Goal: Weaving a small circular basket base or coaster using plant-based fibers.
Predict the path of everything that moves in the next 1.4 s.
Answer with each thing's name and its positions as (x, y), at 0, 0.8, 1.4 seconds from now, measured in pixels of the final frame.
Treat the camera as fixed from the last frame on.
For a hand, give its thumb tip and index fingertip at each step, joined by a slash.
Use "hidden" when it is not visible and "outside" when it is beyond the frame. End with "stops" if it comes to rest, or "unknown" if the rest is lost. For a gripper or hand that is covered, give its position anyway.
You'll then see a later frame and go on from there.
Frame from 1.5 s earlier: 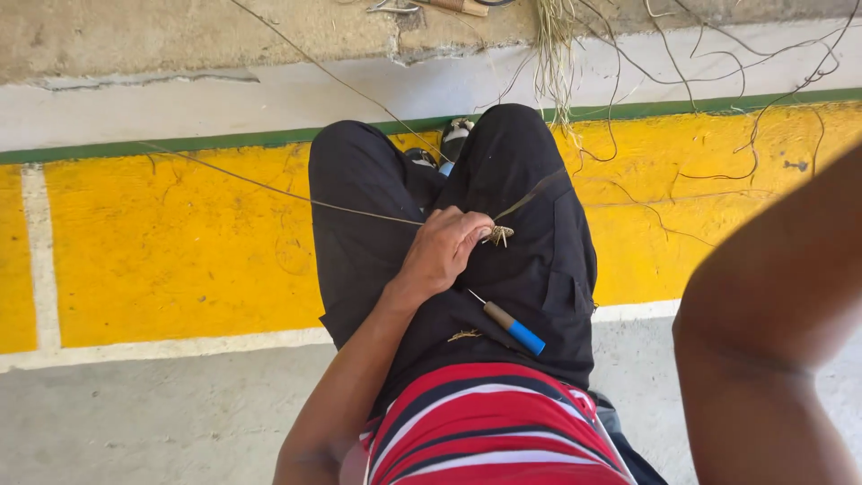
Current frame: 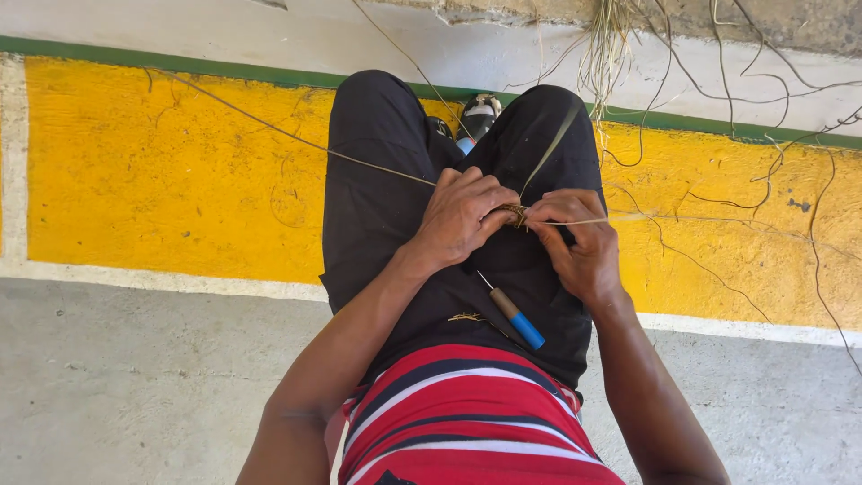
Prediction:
small woven fiber base with long spokes: (516, 216) (522, 221) (531, 229)
long pale weaving fiber strand: (582, 222) (588, 207) (531, 139)
left hand: (514, 220)/(519, 202) (505, 221)/(527, 206) (514, 246)/(546, 233)
right hand: (531, 223)/(537, 216) (549, 219)/(546, 209) (555, 110)/(551, 108)

